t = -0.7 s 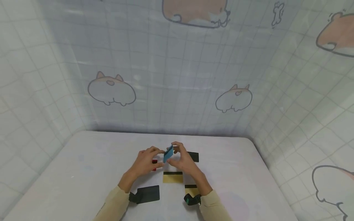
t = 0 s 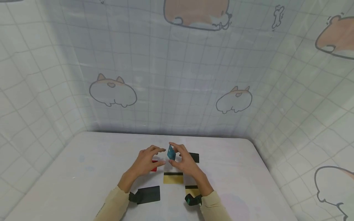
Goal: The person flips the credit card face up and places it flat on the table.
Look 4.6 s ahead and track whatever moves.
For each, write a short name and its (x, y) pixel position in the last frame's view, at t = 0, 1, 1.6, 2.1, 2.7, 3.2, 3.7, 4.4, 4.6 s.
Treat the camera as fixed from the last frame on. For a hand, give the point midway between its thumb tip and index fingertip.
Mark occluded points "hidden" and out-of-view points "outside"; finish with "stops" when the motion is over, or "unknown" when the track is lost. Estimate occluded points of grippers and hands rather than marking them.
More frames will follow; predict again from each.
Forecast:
blue credit card: (171, 153) (171, 156) (170, 157) (168, 154) (168, 157) (169, 157) (168, 159) stops
right hand: (164, 153) (164, 156) (166, 158) (168, 157) (169, 158) (168, 159) (168, 160) stops

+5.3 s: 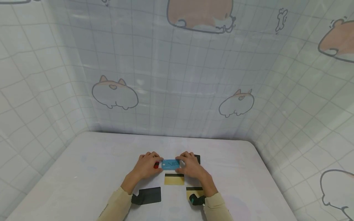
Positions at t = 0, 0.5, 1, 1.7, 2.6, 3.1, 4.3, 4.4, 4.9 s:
left hand: (158, 167) (158, 166) (158, 169) (158, 181) (161, 185) stops
right hand: (170, 166) (171, 165) (172, 170) (174, 180) (177, 186) stops

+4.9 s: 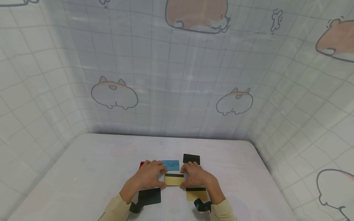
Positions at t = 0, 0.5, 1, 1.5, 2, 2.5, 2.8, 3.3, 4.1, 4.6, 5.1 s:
gold credit card: (174, 180) (175, 179) (175, 178) (175, 177) (174, 176) (174, 175) (173, 173) (173, 170) (175, 170) (175, 170) (176, 172)
right hand: (176, 182) (176, 183) (176, 180) (175, 177) (174, 176) (172, 173) (170, 171) (169, 168) (169, 170) (169, 171) (169, 174)

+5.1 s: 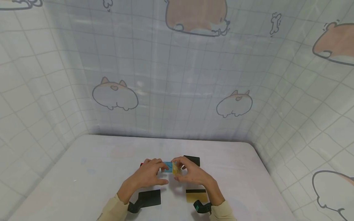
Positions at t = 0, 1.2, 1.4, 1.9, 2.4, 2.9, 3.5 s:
gold credit card: (175, 170) (177, 173) (177, 173) (175, 173) (173, 174) (171, 176) (173, 178)
right hand: (168, 171) (167, 175) (167, 175) (167, 175) (167, 177) (168, 179) (169, 181)

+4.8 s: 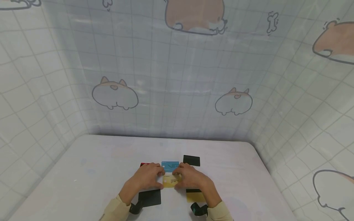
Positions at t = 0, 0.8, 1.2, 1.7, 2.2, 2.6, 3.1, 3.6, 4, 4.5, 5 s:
red credit card: (143, 165) (143, 165) (143, 165) (143, 165) (151, 164) (149, 166) (149, 167) (153, 164) (159, 165) (163, 164) (164, 163)
left hand: (158, 184) (140, 171) (135, 170) (136, 167) (137, 167) (136, 170) (136, 170) (140, 167) (145, 168) (148, 169) (151, 171)
right hand: (168, 184) (158, 174) (154, 172) (152, 167) (152, 168) (151, 169) (151, 170) (154, 170) (160, 168) (163, 166) (162, 164)

